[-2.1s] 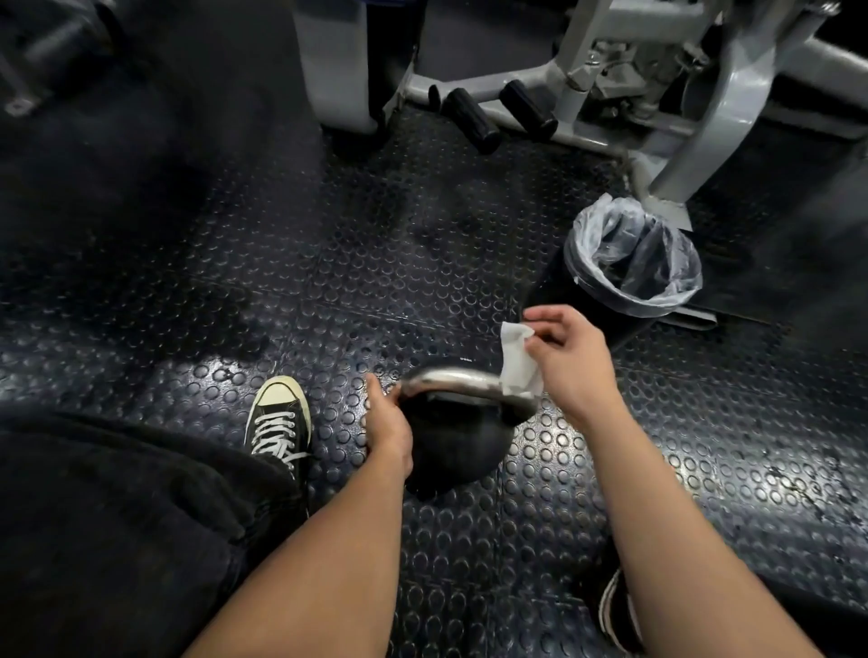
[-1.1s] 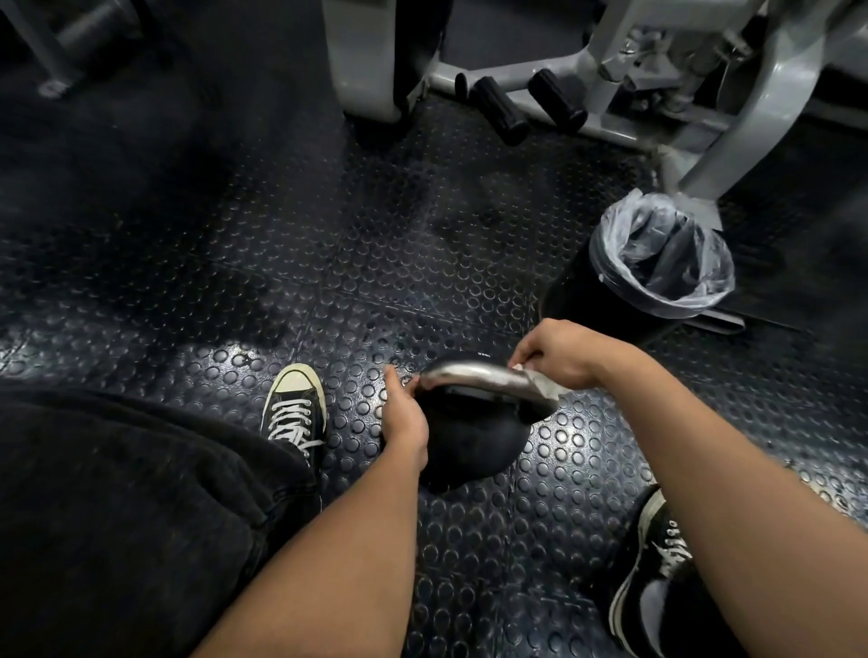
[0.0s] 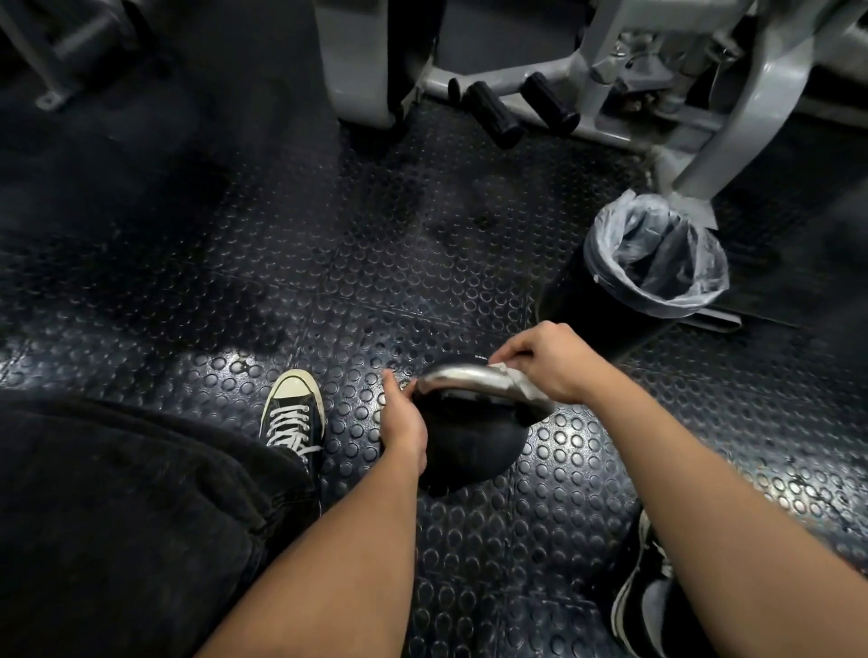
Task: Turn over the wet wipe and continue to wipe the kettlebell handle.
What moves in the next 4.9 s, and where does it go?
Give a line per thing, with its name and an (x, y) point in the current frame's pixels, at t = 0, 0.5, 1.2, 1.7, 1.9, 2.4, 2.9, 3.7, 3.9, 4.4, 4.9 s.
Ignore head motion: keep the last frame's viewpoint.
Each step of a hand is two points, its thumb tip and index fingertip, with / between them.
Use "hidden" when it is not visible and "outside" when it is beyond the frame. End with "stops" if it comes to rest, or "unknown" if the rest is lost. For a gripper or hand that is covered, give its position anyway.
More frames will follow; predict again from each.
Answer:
white wet wipe: (523, 384) (510, 384) (503, 391) (505, 386) (501, 389) (501, 382) (482, 379) (482, 386) (494, 392) (484, 392) (481, 389)
right hand: (505, 360)/(491, 364) (505, 361)/(488, 361) (519, 394)/(495, 376) (520, 386)/(494, 368) (519, 391)/(495, 382) (509, 365)/(493, 359) (498, 398)/(489, 382) (500, 399)/(487, 386) (511, 403)/(496, 391) (499, 397)/(485, 392) (499, 392)/(482, 386)

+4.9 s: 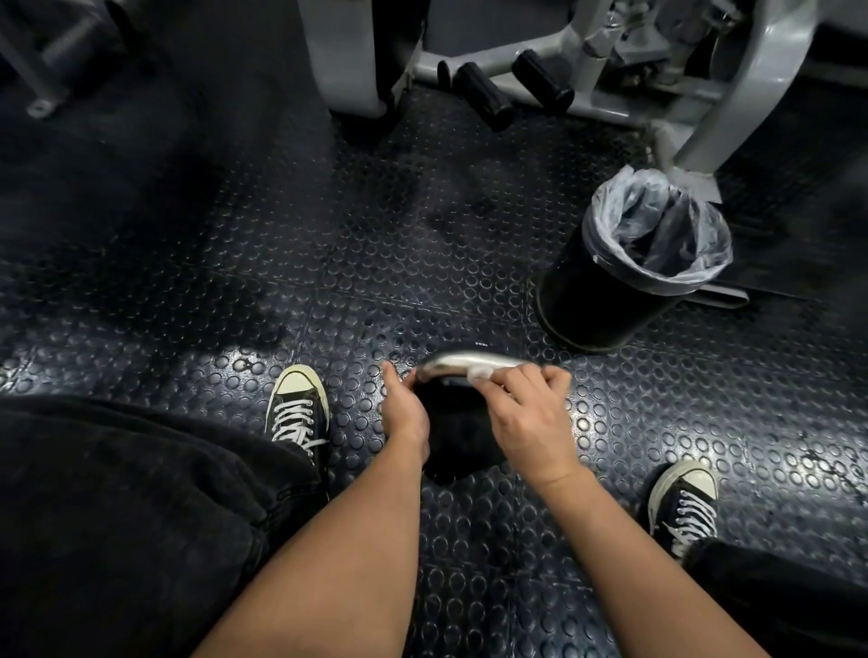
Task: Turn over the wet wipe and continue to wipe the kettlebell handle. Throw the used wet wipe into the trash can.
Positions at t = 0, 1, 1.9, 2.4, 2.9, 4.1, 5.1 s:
white wet wipe: (480, 376) (479, 392) (484, 400) (482, 395) (471, 395) (683, 100) outside
left hand: (383, 361)/(427, 374) (385, 361)/(429, 371) (383, 360)/(426, 373) (381, 361)/(424, 373) (385, 360)/(426, 376) (715, 28)/(726, 38) outside
right hand: (498, 378)/(481, 372) (478, 391)/(489, 371) (481, 394)/(485, 379) (481, 392)/(488, 373) (471, 393)/(468, 374) (790, 49)/(788, 58) outside

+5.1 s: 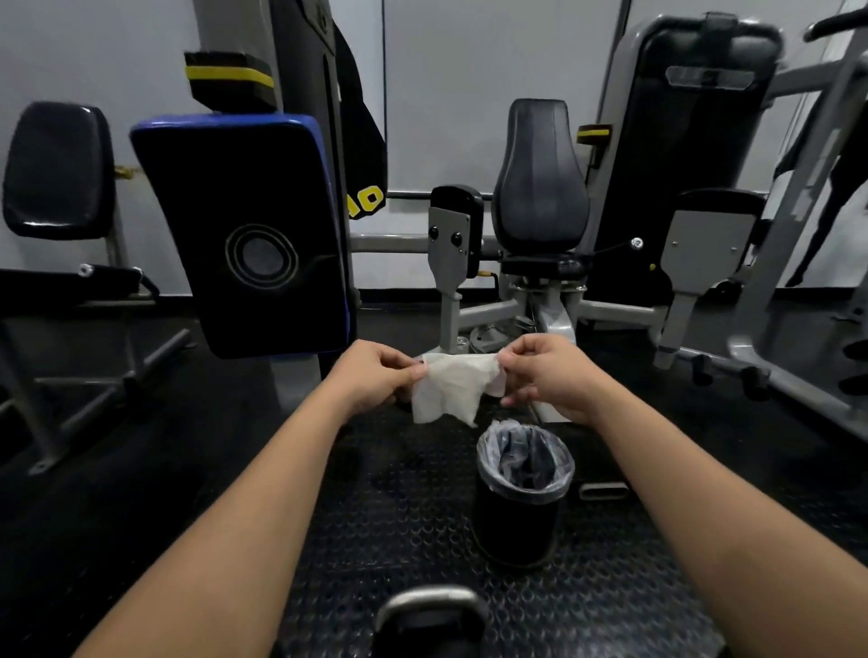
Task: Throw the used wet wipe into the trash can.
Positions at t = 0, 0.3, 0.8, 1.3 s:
white wet wipe: (456, 385) (504, 397) (525, 425) (529, 479)
left hand: (425, 369)/(425, 375) (452, 371)/(450, 375) (507, 400)/(499, 402) (488, 435)/(475, 433)
right hand: (499, 359)/(500, 366) (531, 366)/(533, 372) (543, 403)/(546, 408) (528, 440)/(538, 439)

